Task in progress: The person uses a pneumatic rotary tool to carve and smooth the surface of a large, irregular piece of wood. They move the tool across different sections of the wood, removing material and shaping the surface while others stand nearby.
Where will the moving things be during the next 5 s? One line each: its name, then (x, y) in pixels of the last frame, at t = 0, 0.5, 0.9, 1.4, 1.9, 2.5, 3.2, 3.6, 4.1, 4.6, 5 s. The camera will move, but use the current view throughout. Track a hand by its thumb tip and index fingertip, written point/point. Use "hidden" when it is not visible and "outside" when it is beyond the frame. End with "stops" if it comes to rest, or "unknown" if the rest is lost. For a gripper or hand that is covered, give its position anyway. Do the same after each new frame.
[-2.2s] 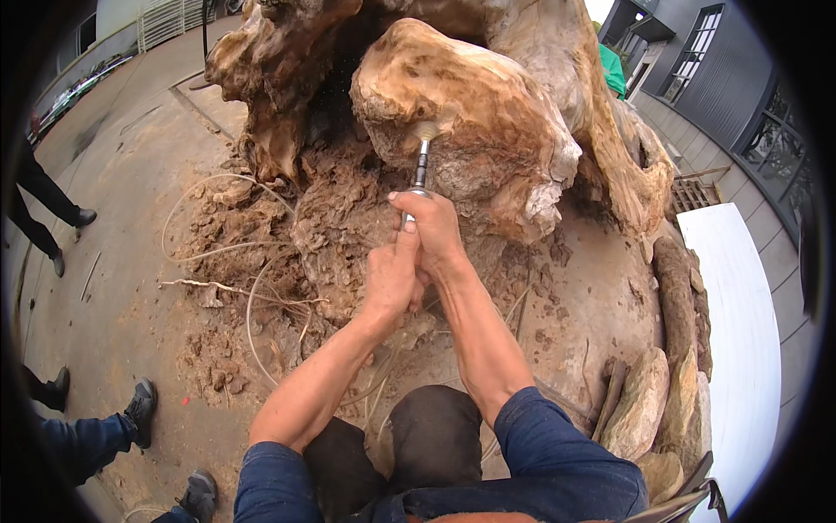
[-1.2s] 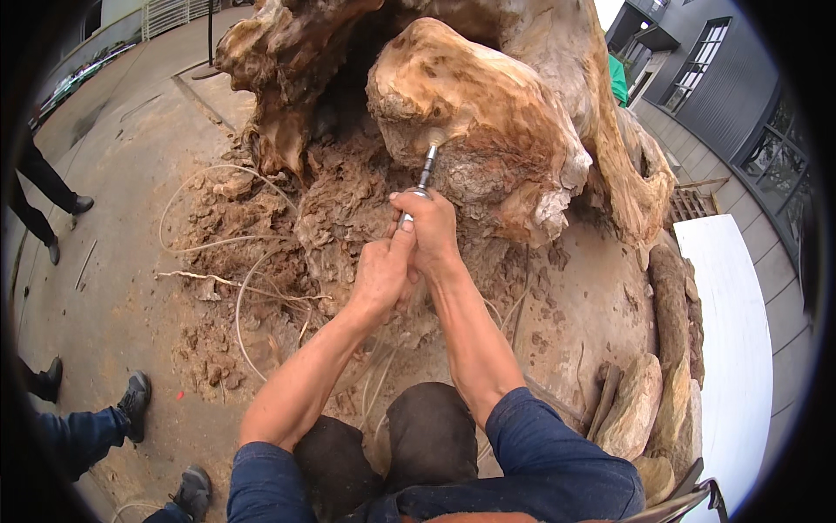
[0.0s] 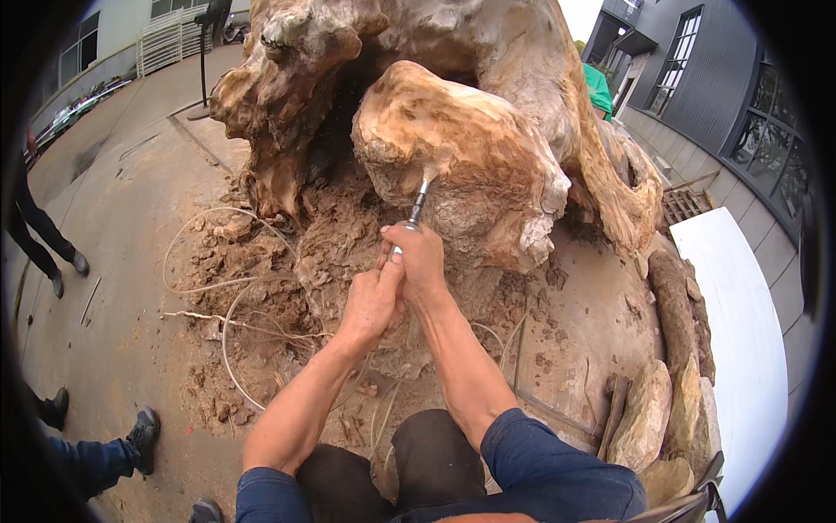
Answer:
pneumatic rotary tool with brush tip: (406, 231) (406, 234) (396, 239) (413, 230) (383, 214) (388, 215) (378, 224) (385, 219) (398, 222) stops
left hand: (394, 254)/(400, 294) (397, 256)/(405, 295) (386, 259)/(395, 298) (399, 252)/(396, 290) (368, 228)/(354, 253) (374, 230)/(356, 255) (362, 244)/(345, 274) (369, 239)/(351, 268) (386, 242)/(367, 262) (386, 246)/(371, 271) (381, 245)/(369, 274)
right hand: (388, 229)/(391, 235) (390, 232)/(393, 237) (380, 236)/(384, 243) (394, 225)/(399, 234) (368, 200)/(368, 208) (372, 199)/(373, 210) (359, 213)/(364, 223) (367, 209)/(369, 220) (382, 211)/(385, 222) (382, 216)/(385, 226) (376, 218)/(378, 225)

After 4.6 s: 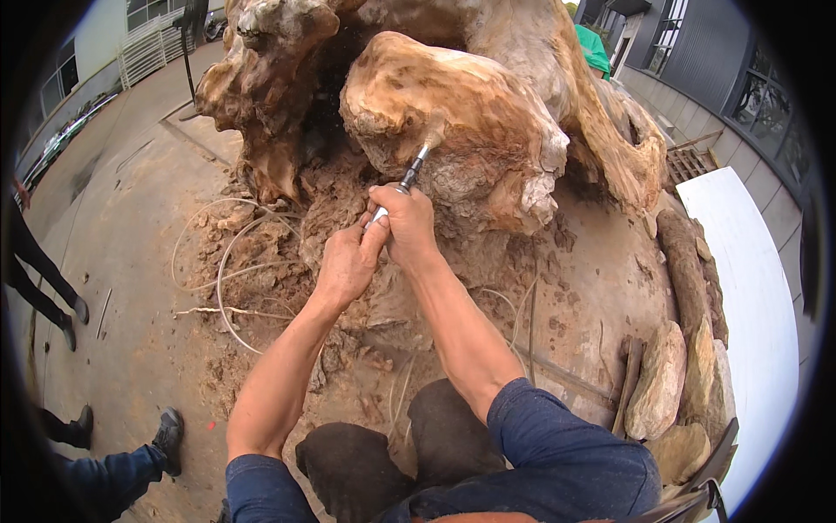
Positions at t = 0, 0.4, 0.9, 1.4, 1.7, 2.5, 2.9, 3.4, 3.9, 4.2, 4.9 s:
pneumatic rotary tool with brush tip: (396, 195) (391, 195) (386, 197) (396, 189) (400, 198) (390, 193) (378, 202) (379, 205) (375, 215) (388, 190) (389, 196)
left hand: (385, 218)/(373, 246) (379, 218)/(371, 249) (374, 220)/(367, 245) (383, 214)/(368, 237) (387, 224)/(378, 246) (376, 218)/(366, 251) (366, 226)/(361, 255) (365, 228)/(361, 259) (363, 236)/(362, 265) (375, 212)/(374, 242) (375, 219)/(372, 253)
right hand: (377, 189)/(382, 198) (372, 191)/(375, 199) (368, 193)/(371, 201) (376, 183)/(380, 190) (381, 190)/(386, 199) (370, 188)/(373, 193) (360, 200)/(366, 204) (359, 201)/(366, 204) (356, 209)/(364, 211) (369, 183)/(375, 189) (371, 194)/(378, 199)

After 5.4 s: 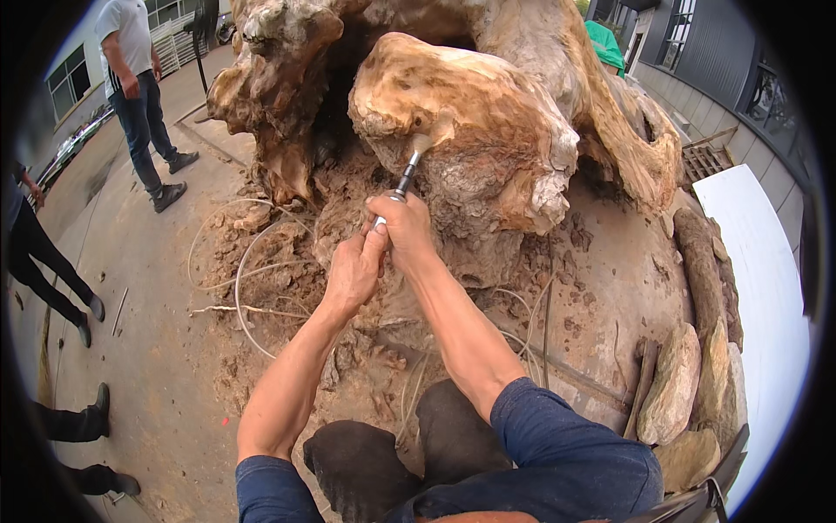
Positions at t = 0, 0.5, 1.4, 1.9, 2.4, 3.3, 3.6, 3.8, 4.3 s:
pneumatic rotary tool with brush tip: (393, 203) (396, 199) (394, 200) (400, 203) (394, 204) (399, 207) (425, 219) (425, 219) (406, 223)
left hand: (379, 224)/(379, 256) (383, 220)/(383, 252) (382, 220)/(382, 255) (385, 224)/(388, 258) (384, 222)/(384, 257) (388, 231)/(390, 262) (411, 240)/(407, 266) (417, 243)/(419, 270) (398, 244)/(403, 273)
right hand: (374, 200)/(382, 205) (376, 197)/(381, 202) (377, 199)/(382, 203) (380, 198)/(387, 202) (375, 202)/(382, 207) (379, 207)/(386, 208) (405, 215)/(412, 215) (404, 216)/(412, 215) (385, 224)/(394, 225)

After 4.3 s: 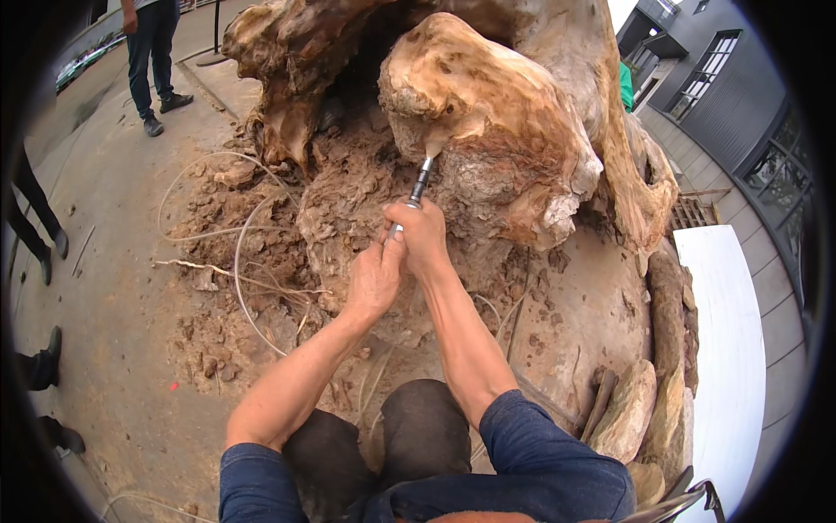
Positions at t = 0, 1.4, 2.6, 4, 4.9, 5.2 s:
pneumatic rotary tool with brush tip: (409, 211) (434, 317) (439, 294) (660, 81) (692, 172) (683, 190)
left hand: (396, 230)/(394, 261) (430, 372)/(417, 362) (412, 368)/(406, 349) outside outside/(261, 512) outside
right hand: (388, 207)/(396, 210) (423, 320)/(429, 304) (420, 301)/(425, 278) (601, 32)/(602, 63) (652, 113)/(658, 139) (664, 152)/(664, 171)

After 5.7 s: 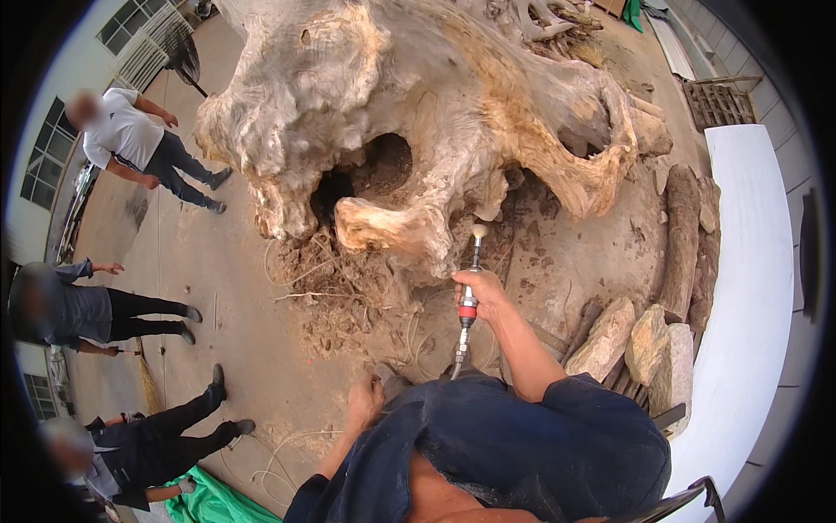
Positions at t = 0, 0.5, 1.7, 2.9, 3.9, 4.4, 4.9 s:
pneumatic rotary tool with brush tip: (470, 290) (439, 300) (423, 225) (434, 212) (446, 180) (454, 183) (469, 185)
left hand: (377, 384)/(378, 382) (360, 392)/(364, 390) (410, 281)/(425, 289) (410, 264)/(408, 265) (409, 266)/(406, 264) (412, 259)/(411, 259) (418, 256)/(418, 256)
right hand: (453, 276)/(456, 279) (421, 288)/(423, 290) (406, 209)/(411, 218) (412, 206)/(421, 214) (428, 179)/(432, 186) (434, 179)/(440, 183) (447, 180)/(454, 187)

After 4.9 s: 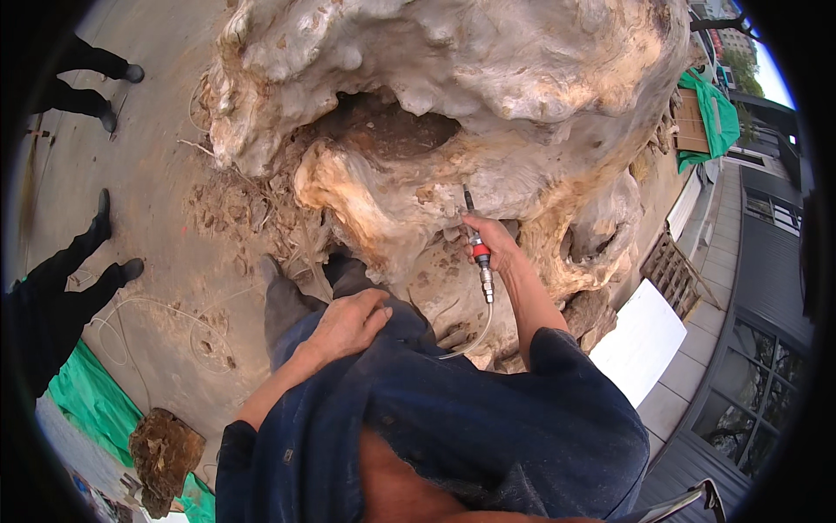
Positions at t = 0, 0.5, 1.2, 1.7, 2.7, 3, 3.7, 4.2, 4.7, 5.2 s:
pneumatic rotary tool with brush tip: (477, 238) (463, 256) (467, 230) (459, 240) (463, 215) (464, 219) (477, 212) (464, 210) (462, 207) (475, 203)
left hand: (389, 314)/(384, 299) (369, 334)/(369, 316) (391, 315)/(387, 299) (454, 217)/(459, 240) (462, 190)/(465, 202) (465, 195)/(466, 206) (477, 191)/(480, 202) (460, 182)/(467, 194) (459, 180)/(464, 193) (470, 187)/(476, 199)
right hand: (462, 213)/(460, 221) (452, 237)/(452, 246) (457, 204)/(459, 218) (450, 216)/(448, 230) (452, 194)/(449, 208) (453, 199)/(452, 211) (465, 192)/(465, 207) (452, 189)/(451, 203) (450, 187)/(448, 200) (461, 190)/(458, 204)

